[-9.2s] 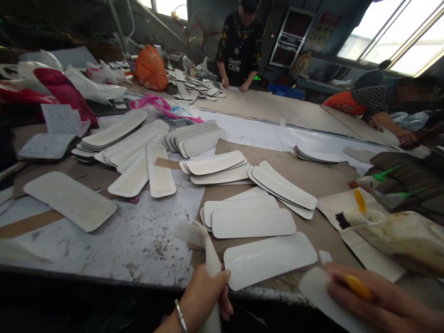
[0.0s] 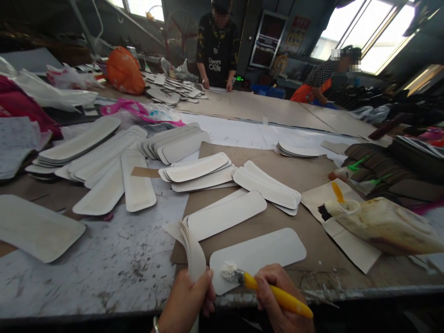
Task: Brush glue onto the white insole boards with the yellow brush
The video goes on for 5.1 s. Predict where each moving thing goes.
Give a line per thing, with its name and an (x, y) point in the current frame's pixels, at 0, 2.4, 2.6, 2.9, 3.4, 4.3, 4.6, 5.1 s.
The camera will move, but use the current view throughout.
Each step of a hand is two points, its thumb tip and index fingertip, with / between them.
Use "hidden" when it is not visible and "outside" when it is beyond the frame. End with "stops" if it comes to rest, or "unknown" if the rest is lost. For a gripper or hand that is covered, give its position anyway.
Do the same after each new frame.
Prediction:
yellow glue brush: (267, 290) hidden (302, 259) (272, 262) (247, 248) (239, 252) stops
bundle of thin white strips: (194, 254) hidden (180, 276) (189, 266) (193, 253) (194, 253) (195, 252) (199, 251)
thin white strip: hidden hidden (270, 273) (276, 296) (265, 279) (271, 280) (272, 279) (274, 282)

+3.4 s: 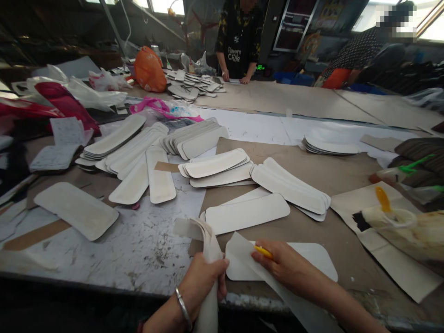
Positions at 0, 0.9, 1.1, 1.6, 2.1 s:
yellow glue brush: (265, 253) (255, 255) (253, 255) (254, 255) (283, 262)
thin white strip: (284, 289) (291, 290) (293, 290) (294, 293) (299, 286)
left hand: (230, 260)/(225, 280) (229, 262)/(226, 282) (233, 258)/(227, 281) (234, 259)/(231, 288) (234, 257)/(230, 288)
right hand: (253, 252)/(258, 264) (254, 257)/(256, 266) (253, 259)/(255, 265) (252, 260)/(253, 261) (280, 267)/(282, 269)

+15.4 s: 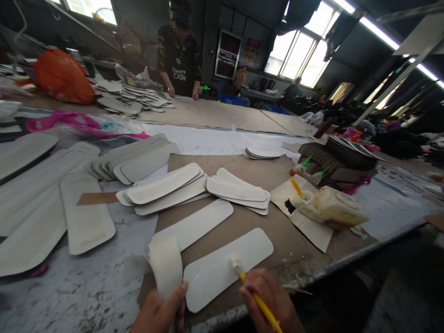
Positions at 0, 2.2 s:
yellow glue brush: (255, 294) (198, 270)
right hand: (253, 286)/(247, 287) (176, 272)/(186, 296)

